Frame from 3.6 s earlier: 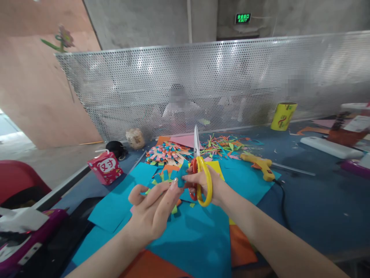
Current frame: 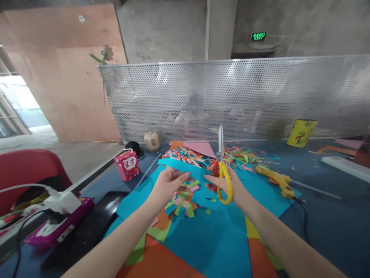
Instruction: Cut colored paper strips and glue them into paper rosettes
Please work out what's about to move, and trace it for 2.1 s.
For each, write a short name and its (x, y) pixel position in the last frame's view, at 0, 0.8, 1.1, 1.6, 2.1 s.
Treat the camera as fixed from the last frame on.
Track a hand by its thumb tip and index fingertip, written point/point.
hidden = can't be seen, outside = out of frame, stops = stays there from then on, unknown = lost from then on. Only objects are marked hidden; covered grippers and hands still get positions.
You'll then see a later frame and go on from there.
yellow and red scissors: (222, 170) (210, 182) stops
long blue paper strip: (182, 166) (145, 149) (158, 154) (158, 152) (161, 153)
left hand: (190, 172)/(182, 177) (164, 153)/(161, 157) (168, 156)/(167, 158) (165, 154)/(164, 159) (169, 157)/(167, 160)
right hand: (201, 176)/(210, 171) (200, 186)/(207, 185) (200, 189)/(206, 190) stops

